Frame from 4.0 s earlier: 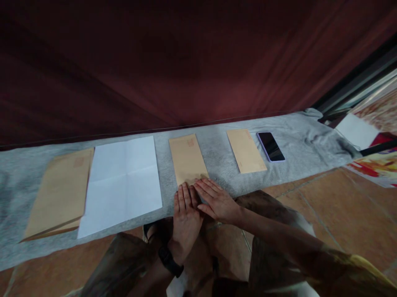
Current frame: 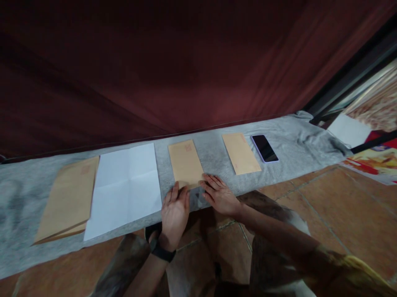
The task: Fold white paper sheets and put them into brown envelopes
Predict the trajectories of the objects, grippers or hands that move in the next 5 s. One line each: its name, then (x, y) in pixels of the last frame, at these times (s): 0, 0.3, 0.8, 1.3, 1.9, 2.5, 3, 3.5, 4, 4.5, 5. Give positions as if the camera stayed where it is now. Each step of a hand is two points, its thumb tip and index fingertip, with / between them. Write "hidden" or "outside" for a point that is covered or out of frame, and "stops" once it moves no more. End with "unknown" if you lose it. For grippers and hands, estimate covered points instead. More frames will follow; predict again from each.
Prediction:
brown envelope: (186, 163) (186, 164) (186, 162) (193, 158) (194, 160) (192, 156) (193, 160) stops
left hand: (188, 195)/(187, 188) (186, 191)/(186, 188) (185, 190)/(185, 183) (195, 186)/(194, 174) (207, 196)/(201, 180) (200, 192)/(193, 180) (200, 192)/(192, 180) (201, 195)/(192, 181) (203, 198)/(192, 181) (201, 200)/(192, 183) (199, 200)/(192, 183)
right hand: (204, 196)/(200, 184) (204, 187)/(199, 177) (201, 181)/(198, 172) (207, 176)/(206, 169) (209, 176)/(207, 169) (209, 175)/(210, 174) (211, 174)/(209, 168) (189, 183)/(185, 173) (188, 172)/(186, 163) (196, 181)/(189, 170) (201, 199)/(196, 182)

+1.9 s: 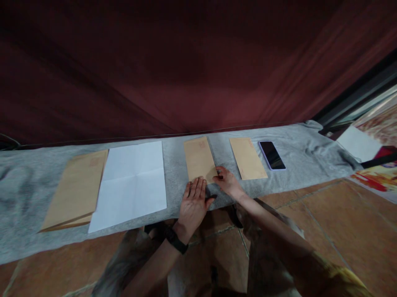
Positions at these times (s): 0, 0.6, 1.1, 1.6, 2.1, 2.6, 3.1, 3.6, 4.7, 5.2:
left hand: (211, 198)/(206, 182) (205, 194)/(198, 181) (205, 194)/(198, 181) (205, 197)/(197, 182) (207, 200)/(198, 182) (206, 202)/(198, 184) (203, 202)/(198, 184) (205, 203)/(198, 186) (201, 199)/(196, 186) (202, 200)/(196, 186)
right hand: (214, 178)/(213, 171) (215, 177)/(216, 176) (217, 176)/(215, 171) (194, 184)/(191, 173) (194, 173)/(192, 163) (202, 182)/(196, 171) (205, 201)/(202, 183) (207, 200)/(202, 183) (218, 180)/(215, 174) (214, 178)/(218, 177)

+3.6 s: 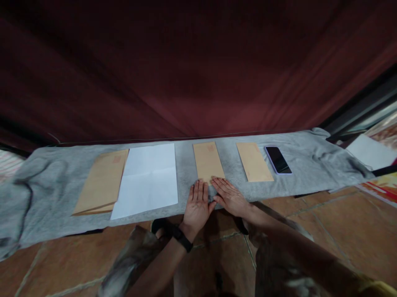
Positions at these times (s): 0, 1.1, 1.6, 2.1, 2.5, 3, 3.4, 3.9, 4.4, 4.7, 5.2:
left hand: (213, 201)/(207, 184) (210, 196)/(204, 184) (210, 197)/(205, 184) (210, 193)/(204, 181) (203, 183)/(198, 173) (208, 180)/(205, 180) (212, 180)/(210, 182) (212, 182)/(209, 183) (211, 182)/(209, 183) (211, 183)/(210, 182) (206, 183)/(203, 180)
right hand: (215, 198)/(211, 182) (225, 180)/(223, 175) (222, 178)/(225, 178) unknown

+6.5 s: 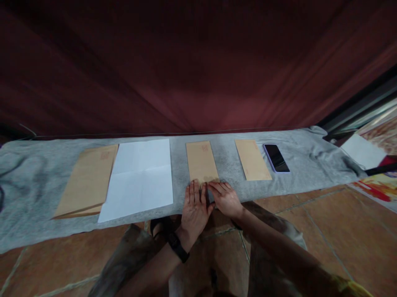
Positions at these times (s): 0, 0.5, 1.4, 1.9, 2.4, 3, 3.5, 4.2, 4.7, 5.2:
brown envelope: (202, 162) (202, 163) (201, 162) (200, 162) (202, 153) (203, 151) (213, 154) (252, 158) stops
left hand: (210, 204)/(204, 184) (210, 206)/(203, 185) (196, 188)/(196, 181) (196, 184)/(188, 176) (189, 170)/(197, 171) (204, 169)/(199, 172) (210, 168)/(207, 170) (211, 175)/(208, 175) (213, 177)/(211, 177) (215, 178)/(212, 178)
right hand: (213, 196)/(206, 187) (219, 193)/(210, 187) (217, 184)/(217, 173) (212, 182)/(216, 177) (218, 176)/(217, 175) (214, 179)/(213, 182) (224, 176)/(221, 182) (253, 172)/(254, 175) (253, 173)/(254, 175) (255, 175)/(254, 178)

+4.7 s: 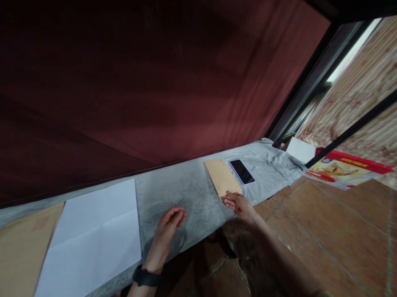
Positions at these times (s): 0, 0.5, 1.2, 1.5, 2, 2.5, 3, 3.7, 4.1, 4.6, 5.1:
white paper sheet: (96, 239) (96, 239) (96, 239) (96, 239) (92, 239) (90, 241) (146, 203) (176, 208) stops
left hand: (184, 211)/(184, 210) (186, 211)/(185, 212) (123, 220)/(123, 213) (80, 250)/(61, 251) (95, 251)/(78, 253) (84, 245)/(71, 244) (83, 230)/(82, 224) (179, 220)/(180, 206) (185, 220)/(182, 205) (175, 223)/(171, 206) (167, 221)/(159, 212)
right hand: (226, 193)/(227, 195) (227, 194)/(227, 198) (204, 210)/(203, 209) (169, 227)/(168, 226) (136, 249)/(131, 244) (124, 247)/(125, 249) (176, 210)/(175, 209) unknown

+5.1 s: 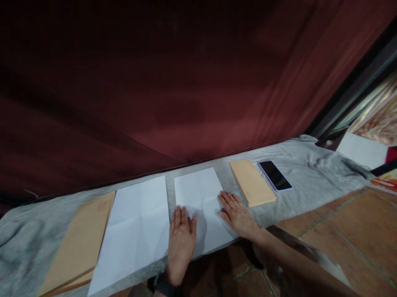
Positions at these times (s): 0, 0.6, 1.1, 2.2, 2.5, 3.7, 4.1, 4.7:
white paper sheet: (202, 208) (205, 209) (204, 209) (201, 202) (198, 199) stops
left hand: (194, 219)/(186, 209) (187, 222)/(177, 214) (186, 230)/(176, 213) (185, 222)/(187, 215) (185, 217)/(185, 216) (181, 212)/(177, 200) (180, 214)/(182, 202) (196, 216)/(200, 199)
right hand: (222, 212)/(219, 198) (229, 209)/(220, 200) (236, 211)/(222, 199) (226, 202)/(225, 206) (226, 200)/(229, 207) (226, 199)/(224, 189) (225, 199)/(222, 191) (225, 199)/(222, 192)

